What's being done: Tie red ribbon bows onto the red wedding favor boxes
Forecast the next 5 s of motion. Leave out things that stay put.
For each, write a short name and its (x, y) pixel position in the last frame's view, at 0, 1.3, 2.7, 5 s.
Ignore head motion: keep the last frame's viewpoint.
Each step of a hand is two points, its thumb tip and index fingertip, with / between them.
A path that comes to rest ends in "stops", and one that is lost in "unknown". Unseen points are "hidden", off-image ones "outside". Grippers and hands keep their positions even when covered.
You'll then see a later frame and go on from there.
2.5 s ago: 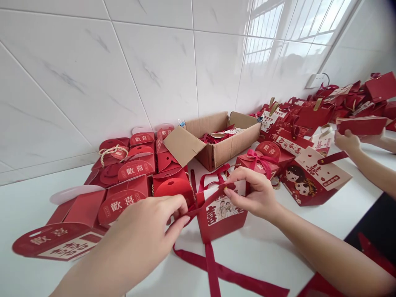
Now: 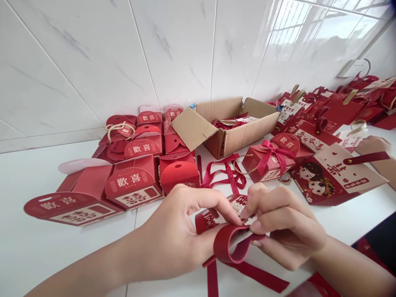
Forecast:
small red and white favor box with strap handle: (228, 224) (232, 206) (223, 197) (372, 151)
left hand: (242, 232)/(242, 233) (225, 210)/(250, 213) (223, 200)/(233, 190) (228, 208)/(223, 180)
right hand: (256, 234)/(254, 235) (244, 207)/(246, 194) (240, 203)/(242, 198) (342, 183)/outside

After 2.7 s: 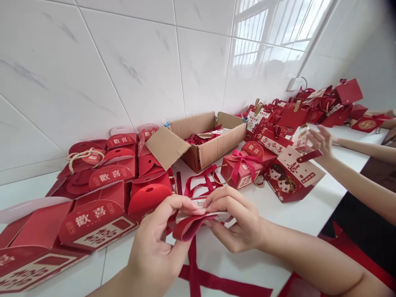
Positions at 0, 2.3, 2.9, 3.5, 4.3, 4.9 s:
small red and white favor box with strap handle: (199, 216) (317, 150) hidden hidden hidden hidden
large red favor box with cartoon couple: (292, 175) (292, 175) (293, 145) (317, 134) stops
red favor box with tied ribbon bow: (240, 168) (240, 168) (240, 168) (240, 168) (266, 148) (273, 145)
red favor box with rounded lettered flap: (257, 153) (257, 153) (257, 153) (257, 153) (287, 140) (294, 139)
left hand: (193, 221)/(199, 210) (208, 226)/(199, 197) (205, 221)/(197, 193) (206, 222)/(199, 194) (204, 222)/(199, 195) (206, 224)/(201, 197)
right hand: (210, 221)/(208, 216) (303, 180)/(351, 160) (284, 151)/(297, 147) (246, 170)/(252, 150) (261, 151)/(260, 141) (285, 146)/(310, 143)

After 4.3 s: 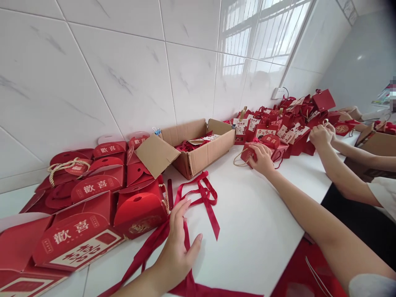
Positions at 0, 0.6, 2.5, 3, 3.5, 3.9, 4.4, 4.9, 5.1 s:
red favor box with tied ribbon bow: (254, 153) (261, 150) (241, 151) stops
red favor box with rounded lettered flap: (272, 145) (279, 143) (257, 148) stops
shiny red favor box with rope handle: (140, 209) (140, 209) (140, 209) (140, 209) (140, 209) (140, 213) (150, 212) (158, 219) (158, 219)
red satin ribbon: (213, 292) (213, 292) (149, 288) (206, 165) (152, 222) (167, 193) (181, 184) (190, 199) (187, 199)
right hand: (250, 156)/(248, 147) (271, 151)/(293, 147) outside (237, 120)/(239, 116) (154, 218)/(145, 199) (162, 204)/(176, 205) (176, 187)/(198, 189) (184, 200)/(203, 199) (184, 199)/(201, 198)

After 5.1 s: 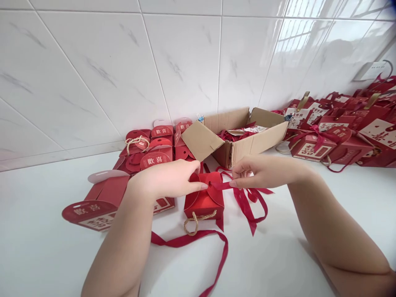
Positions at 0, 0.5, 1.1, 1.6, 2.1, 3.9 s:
shiny red favor box with rope handle: (204, 196) (208, 199) (209, 202) (208, 199) (213, 188) (218, 189)
red satin ribbon: (228, 186) (224, 185) (221, 186) (221, 176) (221, 169) (218, 177)
left hand: (209, 185)/(192, 184) (199, 187)/(190, 191) (207, 187)/(200, 196) (209, 173)/(202, 182) (211, 144)/(208, 154) (205, 168)/(198, 171)
right hand: (231, 185)/(247, 189) (225, 187)/(244, 187) (223, 186)/(241, 189) (223, 178)/(230, 182) (218, 155)/(209, 168) (209, 170)/(212, 177)

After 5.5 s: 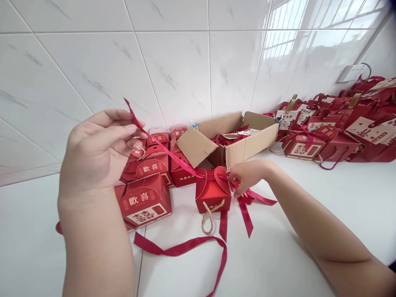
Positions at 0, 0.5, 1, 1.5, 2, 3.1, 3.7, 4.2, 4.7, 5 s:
shiny red favor box with rope handle: (213, 191) (213, 191) (213, 191) (213, 201) (209, 216) stops
red satin ribbon: (189, 168) (201, 176) (208, 177) (207, 181) (204, 196) (202, 202) (213, 145) (211, 139) (206, 141) (206, 139)
left hand: (140, 128)/(136, 121) (138, 127)/(135, 120) (140, 125)/(140, 118) (126, 117)/(111, 110) (176, 100)/(148, 94) (171, 99)/(165, 86) (220, 114)/(195, 93) (214, 127)/(195, 91) (199, 113)/(194, 122) (214, 146)/(210, 139)
right hand: (238, 199)/(243, 189) (259, 154)/(266, 159) (279, 117)/(273, 116) (292, 103)/(292, 101) (245, 91)/(238, 106) (234, 97)/(224, 109) (212, 123)/(207, 125) (213, 115)/(206, 142) (210, 124)/(209, 154) (209, 123)/(204, 142)

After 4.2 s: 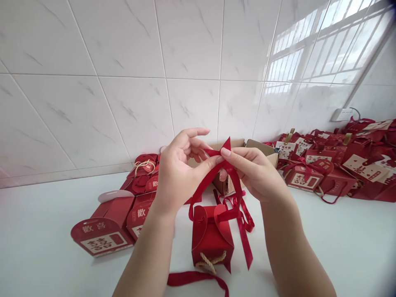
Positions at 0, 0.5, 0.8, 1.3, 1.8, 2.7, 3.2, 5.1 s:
red satin ribbon: (220, 165) (216, 166) (216, 164) (222, 201) (221, 186) (214, 184) (215, 179) (214, 225)
left hand: (223, 157)/(211, 132) (213, 147)/(209, 152) (222, 170)/(218, 164) (217, 184)/(210, 203) (224, 189)/(222, 205) (211, 187)/(214, 188) (194, 181)/(195, 168) (132, 236)/(136, 237)
right hand: (223, 150)/(216, 166) (220, 155)/(217, 175) (219, 153)/(214, 166) (231, 195)/(223, 201) (229, 182)/(229, 193) (222, 187)/(230, 199) (238, 171)/(251, 187) (296, 229)/(294, 225)

